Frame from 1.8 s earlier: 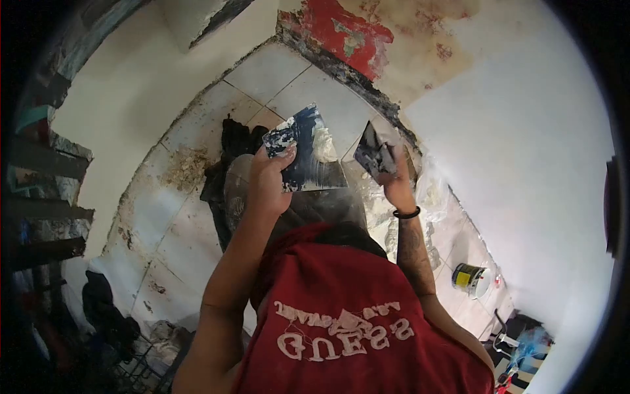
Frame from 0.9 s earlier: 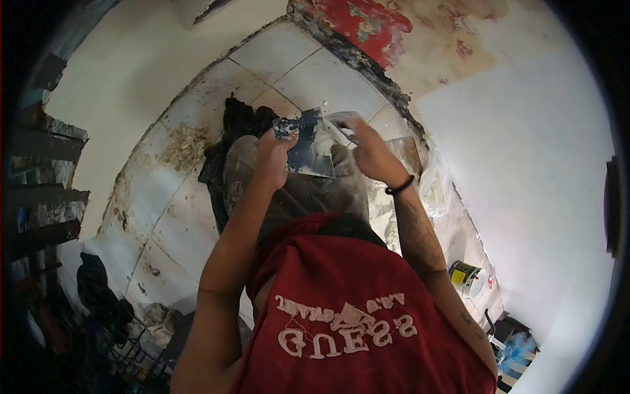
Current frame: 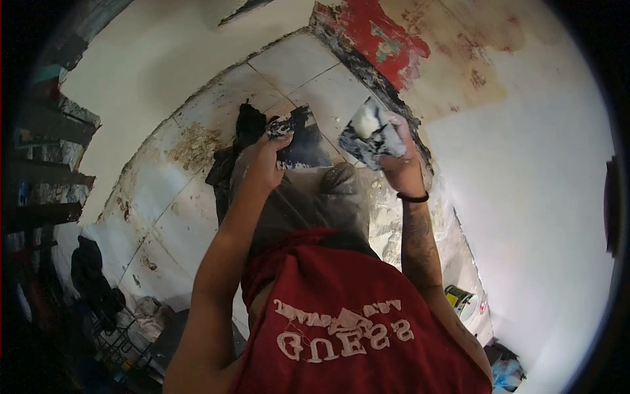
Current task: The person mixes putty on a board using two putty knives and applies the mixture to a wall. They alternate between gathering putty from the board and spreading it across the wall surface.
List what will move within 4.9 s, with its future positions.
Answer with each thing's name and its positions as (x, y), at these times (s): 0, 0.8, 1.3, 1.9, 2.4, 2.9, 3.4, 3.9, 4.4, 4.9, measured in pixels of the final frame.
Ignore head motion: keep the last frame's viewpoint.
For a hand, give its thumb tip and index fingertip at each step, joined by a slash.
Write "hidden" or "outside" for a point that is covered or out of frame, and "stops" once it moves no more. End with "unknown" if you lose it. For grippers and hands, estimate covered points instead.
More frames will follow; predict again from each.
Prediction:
dark blue steel putty blade: (300, 140) (294, 139) (305, 150) (302, 157) (292, 152) (304, 144) (296, 145) (292, 140) (312, 157) (318, 161)
putty-crusted steel putty blade: (371, 135) (327, 163) (366, 148) (362, 147) (313, 173) (370, 138) (357, 151) (322, 182) (345, 156) (375, 138)
left hand: (290, 135)/(292, 131) (292, 140)/(286, 125) (292, 143)/(294, 135) (294, 145)/(297, 139) (289, 144)/(283, 143) (289, 132)/(293, 128) (288, 134)/(291, 129) (283, 128)/(285, 127) (303, 140)/(305, 137) (311, 141)/(313, 138)
right hand: (380, 158)/(378, 121) (348, 187)/(328, 154) (368, 172)/(359, 133) (370, 167)/(363, 135) (333, 183)/(314, 163) (375, 161)/(374, 122) (364, 173)/(351, 141) (359, 199)/(332, 178) (360, 173)/(341, 139) (386, 161)/(371, 126)

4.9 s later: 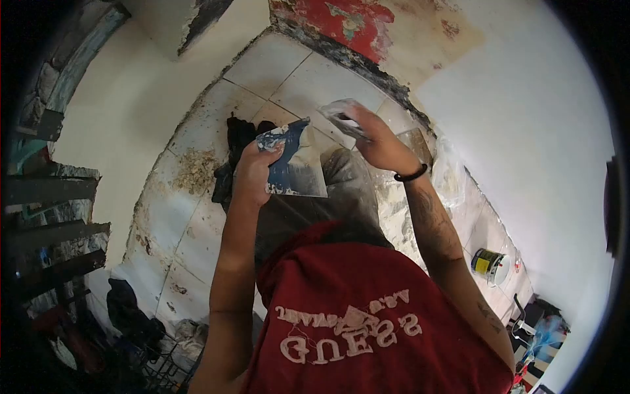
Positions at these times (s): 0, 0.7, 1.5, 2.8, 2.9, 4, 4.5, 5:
dark blue steel putty blade: (293, 160) (281, 143) (282, 142) (285, 154) (289, 145) (292, 136) stops
putty-crusted steel putty blade: (344, 121) (309, 176) (350, 145) (329, 99) (315, 90) (216, 29) stops
left hand: (281, 143)/(283, 139) (279, 127)/(279, 129) (265, 130)/(269, 122) (276, 139)/(272, 136) (281, 133)/(277, 131) (280, 130)/(282, 132) stops
right hand: (364, 141)/(334, 110) (326, 180)/(302, 166) (367, 163)/(347, 137) (333, 103)/(329, 94) (319, 97)/(315, 89) (212, 37)/(218, 30) stops

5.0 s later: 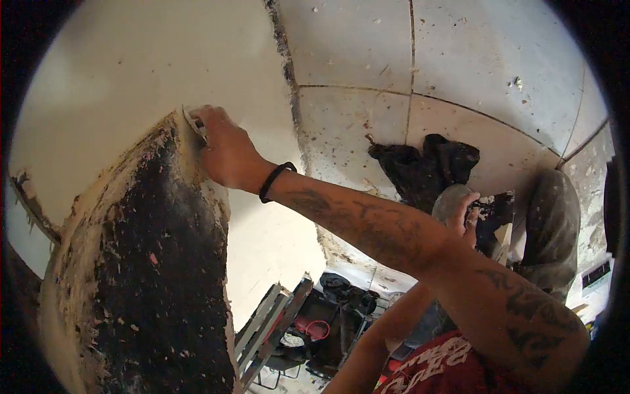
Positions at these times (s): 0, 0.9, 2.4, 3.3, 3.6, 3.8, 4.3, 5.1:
dark blue steel putty blade: (494, 221) (493, 220) (493, 220) (489, 234) (498, 311) (488, 388) outside outside
putty-crusted steel putty blade: (195, 126) (190, 120) (203, 121) (565, 317) hidden hidden outside outside
left hand: (475, 210)/(474, 194) (475, 209)/(475, 194) (474, 209)/(475, 194) (475, 233)/(472, 207) (489, 320)/(491, 300) outside/(464, 393) outside outside
right hand: (206, 149)/(199, 115) (204, 144)/(196, 108) (216, 142)/(207, 107) (569, 302)/(560, 321) unknown

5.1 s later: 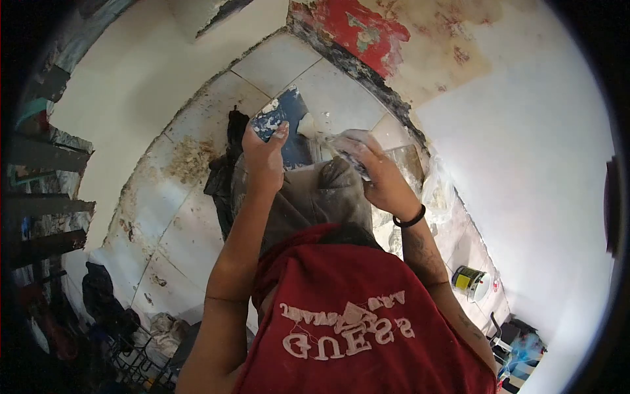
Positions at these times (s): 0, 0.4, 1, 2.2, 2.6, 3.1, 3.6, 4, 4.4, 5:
dark blue steel putty blade: (288, 128) (280, 134) (268, 162) (271, 144) (271, 143) stops
putty-crusted steel putty blade: (346, 156) (322, 178) (303, 114) (205, 41) (204, 50) (206, 40) (209, 53) (199, 47) (202, 44) (207, 39)
left hand: (284, 126)/(274, 113) (280, 130)/(269, 116) (261, 143)/(253, 143) (262, 137)/(262, 132) stops
right hand: (367, 175)/(339, 143) (348, 193)/(313, 168) (317, 121)/(310, 107) (197, 47)/(204, 45) (197, 56)/(209, 48) (196, 48)/(207, 42) (201, 60)/(211, 52) (193, 53)/(201, 48) (195, 55)/(208, 44) (197, 49)/(208, 42)

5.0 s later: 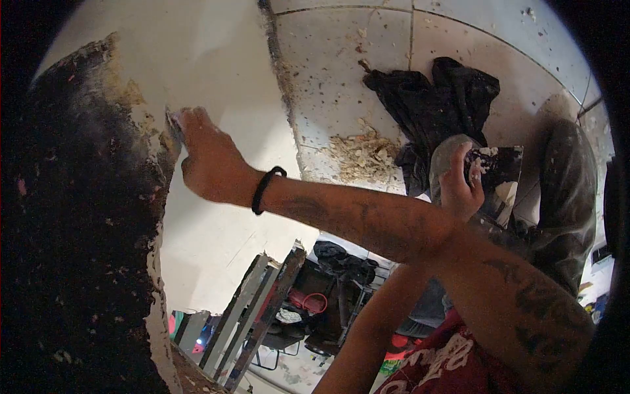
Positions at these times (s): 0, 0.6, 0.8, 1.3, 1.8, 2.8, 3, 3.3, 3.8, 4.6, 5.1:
dark blue steel putty blade: (497, 181) (499, 181) (497, 179) (498, 181) (500, 179) (501, 178) (499, 179) (500, 172) (542, 243) outside (532, 370)
putty-crusted steel putty blade: (174, 127) (206, 114) (192, 113) (175, 158) (168, 102) (161, 90) (155, 122) (232, 274) hidden hidden hidden
left hand: (474, 163)/(467, 140) (478, 165)/(469, 143) (475, 162)/(467, 142) (478, 162)/(471, 143) (477, 163)/(468, 136) (478, 159)/(470, 138) (478, 160)/(470, 138) (479, 152)/(470, 137) (530, 264)/(520, 224) outside (521, 380)/(528, 373)
right hand: (196, 156)/(183, 121) (210, 124)/(198, 96) (195, 123)/(185, 96) (198, 183)/(173, 133) (176, 126)/(172, 91) (165, 120)/(164, 83) (164, 154)/(157, 110) (255, 294)/(201, 240) unknown

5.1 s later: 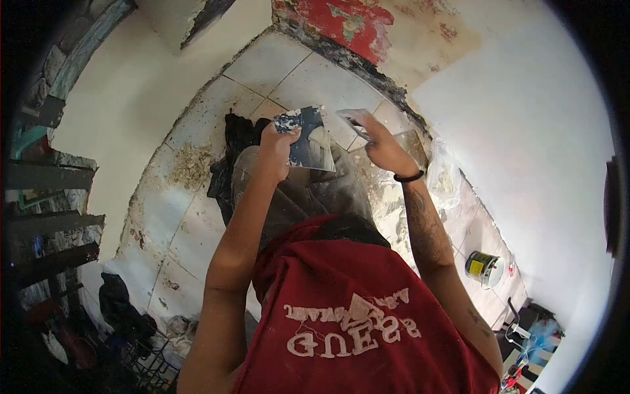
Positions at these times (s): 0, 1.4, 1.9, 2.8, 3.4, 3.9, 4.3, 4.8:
dark blue steel putty blade: (307, 139) (275, 152) (271, 144) (271, 140) stops
putty-crusted steel putty blade: (356, 124) (283, 105) (204, 61) (194, 49) (201, 62) (193, 52) (191, 49) (199, 60)
left hand: (298, 129)/(298, 122) (270, 138)/(265, 133) (263, 136)/(262, 130) (263, 137)/(264, 127) stops
right hand: (370, 143)/(347, 117) (293, 110)/(287, 104) (202, 67)/(207, 59) (187, 57)/(200, 49) (193, 70)/(205, 56) (189, 60)/(196, 53) (184, 58)/(196, 49) (193, 66)/(202, 57)

